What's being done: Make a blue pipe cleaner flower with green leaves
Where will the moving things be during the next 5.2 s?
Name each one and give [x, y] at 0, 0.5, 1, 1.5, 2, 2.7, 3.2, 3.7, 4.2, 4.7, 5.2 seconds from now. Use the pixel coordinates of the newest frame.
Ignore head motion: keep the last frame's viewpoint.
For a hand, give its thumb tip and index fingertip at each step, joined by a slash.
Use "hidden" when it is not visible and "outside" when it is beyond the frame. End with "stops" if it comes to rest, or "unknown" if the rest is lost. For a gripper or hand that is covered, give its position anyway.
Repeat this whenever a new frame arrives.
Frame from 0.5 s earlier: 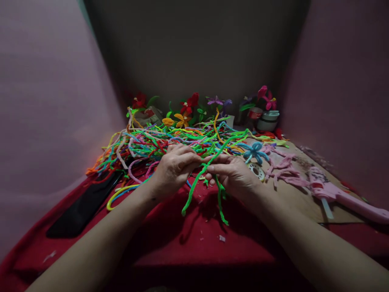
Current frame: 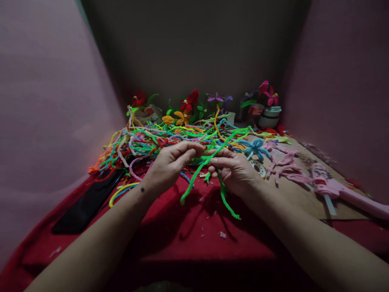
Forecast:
green pipe cleaner bunch: [208, 160] [208, 160] [204, 163] [205, 162] [205, 162] [220, 153] [223, 153] [231, 156] stops
left hand: [199, 153]/[206, 153] [178, 138]/[182, 139] [204, 166]/[204, 169] [207, 163]/[204, 164] [208, 164]/[205, 162] [190, 147]/[188, 147] [208, 168]/[203, 171] [219, 196]/[213, 202] [218, 199]/[213, 207] [218, 178]/[213, 182] [224, 182]/[223, 195]
right hand: [210, 162]/[209, 155] [209, 163]/[209, 157] [207, 166]/[205, 158] [203, 165]/[200, 170] [207, 166]/[204, 170] [219, 146]/[221, 149] [225, 141]/[226, 141] [233, 137]/[238, 140] stops

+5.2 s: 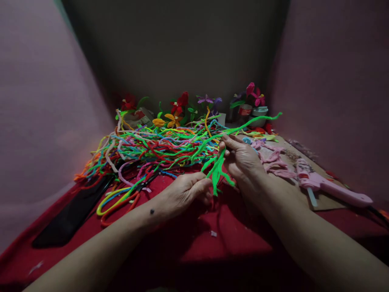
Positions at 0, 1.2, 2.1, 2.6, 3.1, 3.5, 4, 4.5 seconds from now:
green pipe cleaner bunch: [221, 155] [201, 164] [175, 153] [173, 153] [175, 152] [176, 155] [193, 160] [197, 164]
left hand: [213, 181]/[213, 194] [194, 160]/[192, 151] [172, 147]/[170, 149] [170, 148]/[166, 151] [169, 150]/[166, 151] [175, 148]/[170, 154] [196, 162]/[190, 172] [194, 170]/[190, 177]
right hand: [219, 137]/[227, 138] [197, 159]/[198, 168] [193, 176]/[188, 175] [193, 179]/[187, 175] [199, 169]/[194, 165] [195, 174]/[184, 173] [188, 164]/[193, 172] [195, 161]/[203, 167]

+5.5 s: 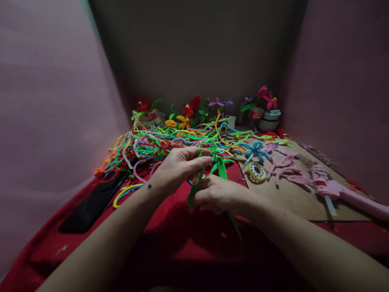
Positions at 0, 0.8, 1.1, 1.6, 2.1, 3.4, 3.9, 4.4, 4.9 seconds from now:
green pipe cleaner bunch: [205, 174] [202, 181] [199, 183] [202, 177] [203, 176] [199, 177] [202, 170] [200, 174] [200, 163]
left hand: [212, 160]/[212, 156] [212, 161]/[206, 164] [193, 143]/[186, 145] [185, 140]/[178, 142] [185, 144]/[176, 147] [186, 147]/[177, 150] [191, 155]/[182, 155] stops
right hand: [194, 205]/[195, 209] [191, 210]/[205, 208] [197, 188]/[204, 190] [200, 179]/[209, 180] [202, 178]/[208, 177] [196, 181]/[195, 177] [201, 174]/[196, 165] [199, 180]/[194, 170] [201, 170]/[205, 172]

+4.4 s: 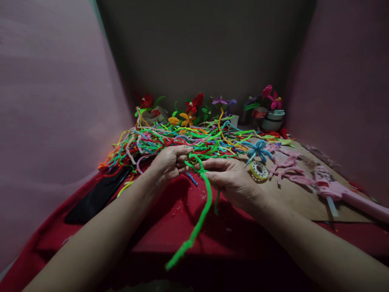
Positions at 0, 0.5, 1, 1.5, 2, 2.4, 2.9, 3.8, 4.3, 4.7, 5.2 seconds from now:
green pipe cleaner bunch: [203, 171] [203, 160] [203, 160] [204, 161] [206, 164] [204, 169] [202, 151] [203, 153] [205, 155] [204, 154] [206, 158]
left hand: [191, 151]/[186, 152] [193, 152]/[185, 153] [193, 156]/[184, 155] [196, 158]/[191, 157] [193, 148]/[184, 150] [188, 140]/[177, 144] [196, 155]/[202, 155] [204, 154]/[196, 157] [203, 154]/[196, 159] [201, 152]/[194, 161] [200, 163]/[209, 164]
right hand: [202, 176]/[197, 167] [204, 167]/[208, 168] [208, 163]/[208, 163] [208, 163]/[207, 162] [211, 157]/[212, 163] [204, 170]/[209, 168] [207, 151]/[211, 150] [207, 157]/[210, 148] [208, 153]/[214, 156] [208, 152]/[213, 154] [206, 150]/[216, 152]

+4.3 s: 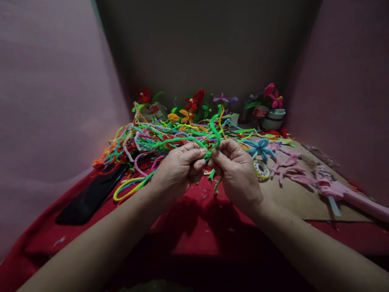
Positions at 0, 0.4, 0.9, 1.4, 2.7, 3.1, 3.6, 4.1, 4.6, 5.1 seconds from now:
green pipe cleaner bunch: [208, 152] [208, 151] [210, 156] [211, 153] [218, 146] [213, 149] [211, 152] [211, 151] [213, 156] [207, 155]
left hand: [207, 152]/[199, 157] [205, 149]/[198, 158] [204, 161]/[214, 162] [202, 165]/[210, 168] [197, 157]/[209, 156] [205, 154]/[209, 154] [204, 155]/[208, 156] [205, 156]/[207, 156] [200, 156]/[206, 159] [202, 157]/[202, 157]
right hand: [212, 150]/[218, 154] [212, 149]/[218, 152] [210, 148]/[220, 150] [212, 146]/[223, 153] [217, 148]/[217, 147] [215, 151]/[220, 152] [214, 153]/[216, 156] [211, 158]/[215, 161] [206, 160]/[211, 161] [206, 162]/[211, 160]

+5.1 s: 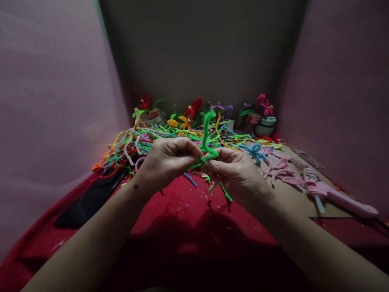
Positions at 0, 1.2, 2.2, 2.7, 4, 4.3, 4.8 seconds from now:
green pipe cleaner bunch: [207, 157] [219, 168] [225, 170] [217, 177] [209, 157] [203, 163] [203, 176]
left hand: [201, 159]/[201, 159] [211, 172]/[212, 163] [230, 161]/[234, 152] [207, 121]/[209, 129] [215, 150]/[219, 155] [200, 141]/[201, 146] [197, 146]/[197, 152]
right hand: [206, 163]/[209, 162] [217, 179]/[224, 181] [219, 184]/[222, 176] [214, 189]/[219, 191] [210, 164]/[211, 166] [204, 171]/[208, 178] [202, 188]/[208, 202]

